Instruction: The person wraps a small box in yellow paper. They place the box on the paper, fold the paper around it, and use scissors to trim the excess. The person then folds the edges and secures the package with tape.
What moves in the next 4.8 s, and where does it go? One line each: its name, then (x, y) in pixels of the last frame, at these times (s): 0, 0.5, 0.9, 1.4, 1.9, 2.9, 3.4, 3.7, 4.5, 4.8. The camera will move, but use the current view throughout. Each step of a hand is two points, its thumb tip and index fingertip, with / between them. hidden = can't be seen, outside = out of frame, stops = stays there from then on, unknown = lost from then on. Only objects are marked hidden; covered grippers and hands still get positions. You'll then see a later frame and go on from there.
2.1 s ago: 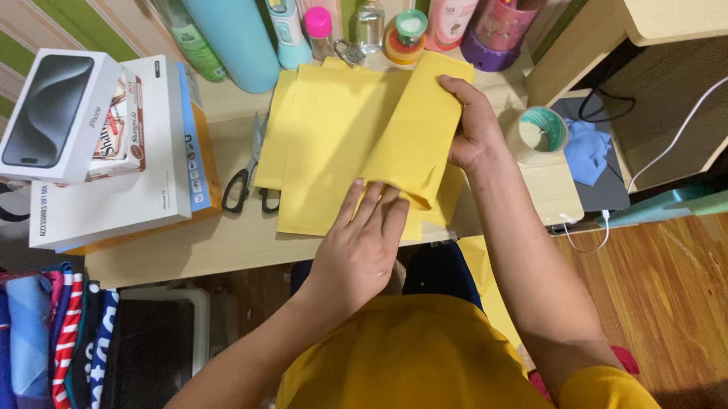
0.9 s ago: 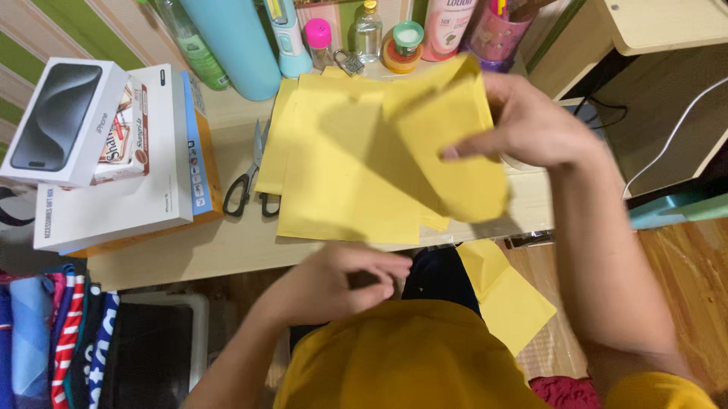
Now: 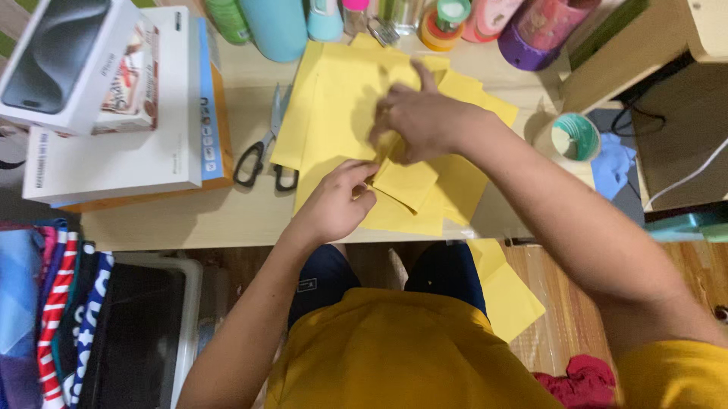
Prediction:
small box wrapped in yellow paper: (412, 159) (430, 135) (416, 127) (417, 133) (415, 139) (416, 143) (414, 141) (415, 139) (426, 126) (433, 127)
left hand: (367, 194)/(376, 164) (373, 164)/(394, 144) (377, 175)/(398, 150) (380, 183)/(402, 158) (387, 178)/(403, 179) (384, 182)/(408, 163) (383, 171)/(402, 159) (383, 171)/(402, 162) (403, 115)/(407, 96) (410, 151)/(416, 82)
right hand: (409, 162)/(380, 145) (438, 203)/(429, 170) (442, 186)/(427, 153) (439, 196)/(428, 159) (435, 185)/(430, 177) (441, 187)/(434, 174) (439, 182)/(437, 171) (439, 178)/(438, 171) (454, 135)/(452, 112) (469, 126)/(468, 107)

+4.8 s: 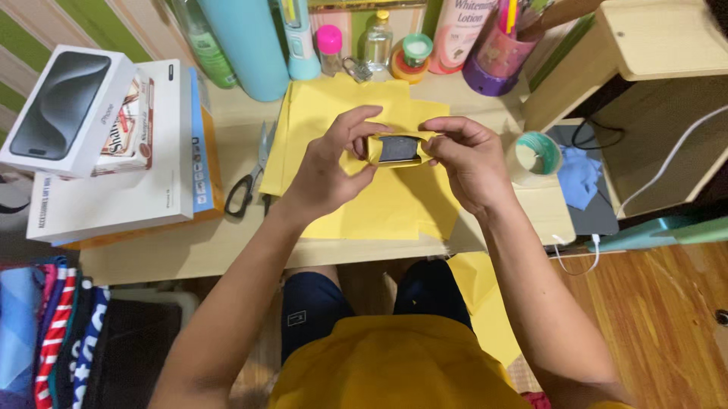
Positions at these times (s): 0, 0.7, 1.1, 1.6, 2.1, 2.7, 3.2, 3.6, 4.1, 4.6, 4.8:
small box wrapped in yellow paper: (399, 148) (409, 216) (417, 227) (406, 227) (411, 240) (421, 243) (425, 248) (432, 249) (434, 244) (472, 256) (503, 269)
left hand: (379, 171)/(375, 107) (386, 243)/(366, 207) (388, 248)/(380, 221) (382, 229)/(354, 200) (388, 253)/(373, 238) (395, 242)/(376, 197) (412, 270)/(355, 198) (413, 272)/(400, 243) (416, 270)/(409, 254) (447, 268)/(453, 255) (476, 287)/(463, 216)
right hand: (434, 144)/(431, 128) (445, 239)/(461, 198) (440, 253)/(441, 226) (428, 240)/(465, 214) (431, 263)/(445, 245) (439, 253)/(453, 229) (456, 285)/(470, 245) (437, 294)/(459, 245) (418, 289)/(454, 189) (444, 286)/(490, 244) (474, 298)/(517, 262)

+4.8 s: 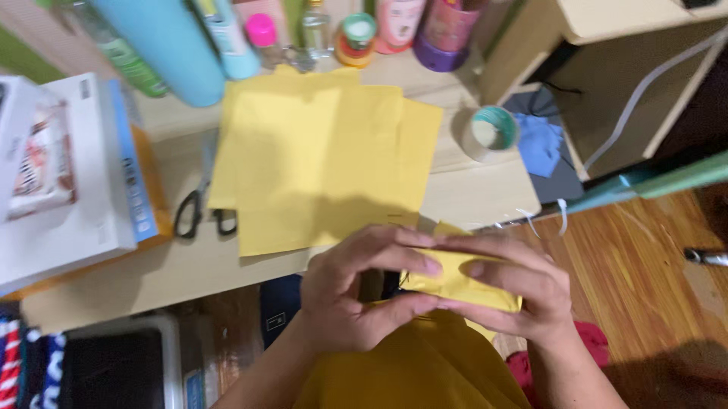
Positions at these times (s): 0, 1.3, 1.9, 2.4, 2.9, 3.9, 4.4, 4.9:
small box wrapped in yellow paper: (461, 278) (512, 279) (456, 303) (452, 314) (450, 323) (457, 250) (427, 154) (405, 186)
left hand: (433, 302)/(406, 234) (397, 247)/(407, 238) (434, 325)/(457, 301) (408, 350)/(421, 321) (405, 373)/(389, 341) (413, 323)/(438, 229) (377, 256)/(418, 223) (387, 234)/(389, 209)
right hand: (438, 305)/(476, 266) (482, 294)/(548, 272) (426, 324)/(463, 286) (418, 334)/(448, 294) (418, 340)/(433, 305) (465, 241)/(511, 200) (450, 121)/(424, 114) (414, 154)/(387, 155)

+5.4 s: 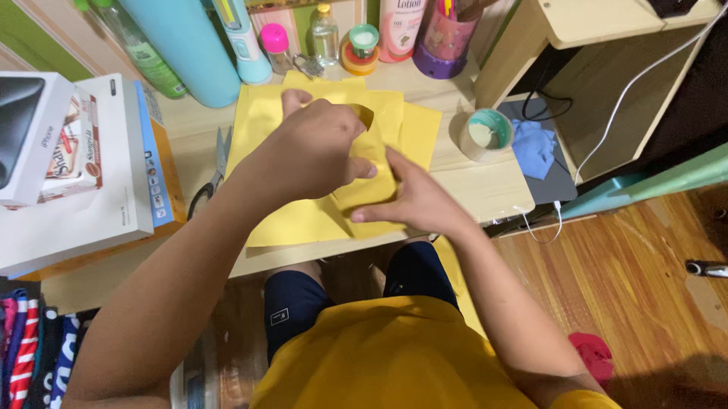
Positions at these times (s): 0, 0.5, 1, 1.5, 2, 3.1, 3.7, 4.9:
small box wrapped in yellow paper: (364, 176) (358, 203) (399, 187) (400, 180) (380, 177) (322, 180) (350, 149) (351, 153)
black-handled scissors: (217, 180) (217, 180) hidden hidden hidden (213, 179) (210, 223) (264, 184)
left hand: (369, 174)/(348, 149) (334, 147)/(392, 117) (332, 98)/(335, 68) (345, 132)/(357, 126) (288, 85)/(282, 53) (239, 206)/(213, 210) (225, 243)/(190, 233) (255, 225)/(229, 205)
right hand: (359, 217)/(366, 150) (374, 245)/(355, 203) (411, 224)/(382, 176) (426, 199)/(377, 182) (389, 183)/(373, 167) (307, 173)/(319, 164) (345, 135)/(336, 129) (344, 150)/(338, 133)

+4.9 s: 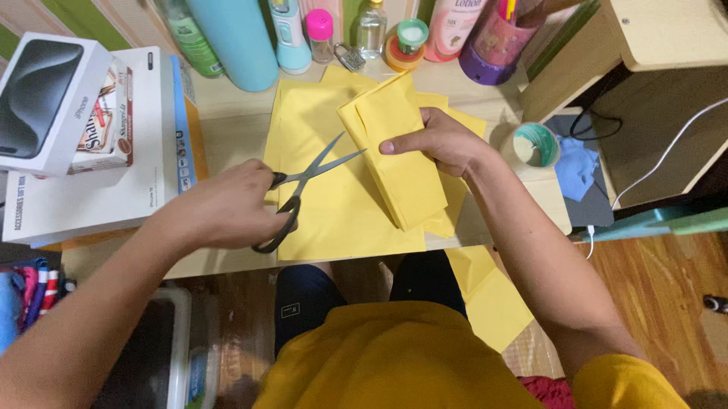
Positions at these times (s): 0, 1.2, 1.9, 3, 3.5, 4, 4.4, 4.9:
small box wrapped in yellow paper: (394, 153) (395, 157) (394, 166) (393, 181) (392, 189) (390, 188) (428, 158) (437, 155)
black-handled scissors: (305, 176) (361, 158) (366, 158) (363, 164) (355, 173) (368, 157) (325, 166) (338, 153)
left hand: (290, 217)/(264, 193) (320, 202)/(276, 206) (328, 202)/(284, 206) (343, 195)/(296, 209) (343, 190)/(295, 203) (355, 178)/(304, 195) (296, 191)/(264, 194) (310, 127)/(297, 119)
right hand: (388, 150)/(381, 131) (386, 149)/(377, 129) (378, 156)/(368, 135) (388, 151)/(376, 146) (384, 149)/(373, 141) (378, 152)/(368, 146) (422, 168)/(446, 112) (409, 177)/(434, 123)

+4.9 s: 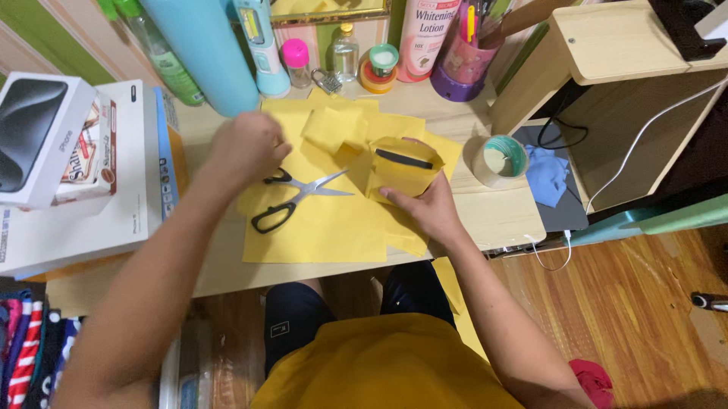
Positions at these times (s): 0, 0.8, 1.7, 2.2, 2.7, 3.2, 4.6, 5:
small box wrapped in yellow paper: (404, 170) (405, 181) (405, 181) (390, 202) (385, 205) (387, 203) (396, 210) (397, 215)
yellow paper offcut: (336, 128) (454, 98) (572, 274) (536, 315) stops
left hand: (287, 151)/(275, 144) (423, 120)/(433, 111) (382, 193)/(406, 109) (340, 194)/(354, 152) (364, 185)/(378, 170) (383, 227)/(375, 206) (430, 200)/(435, 166) (422, 203)/(429, 185)
right hand: (383, 192)/(403, 140) (434, 152)/(472, 82) (595, 250)/(611, 245) (414, 221)/(426, 201) (408, 228)/(408, 205) (398, 226)/(400, 200) (400, 223)/(403, 210) (402, 222)/(403, 206)

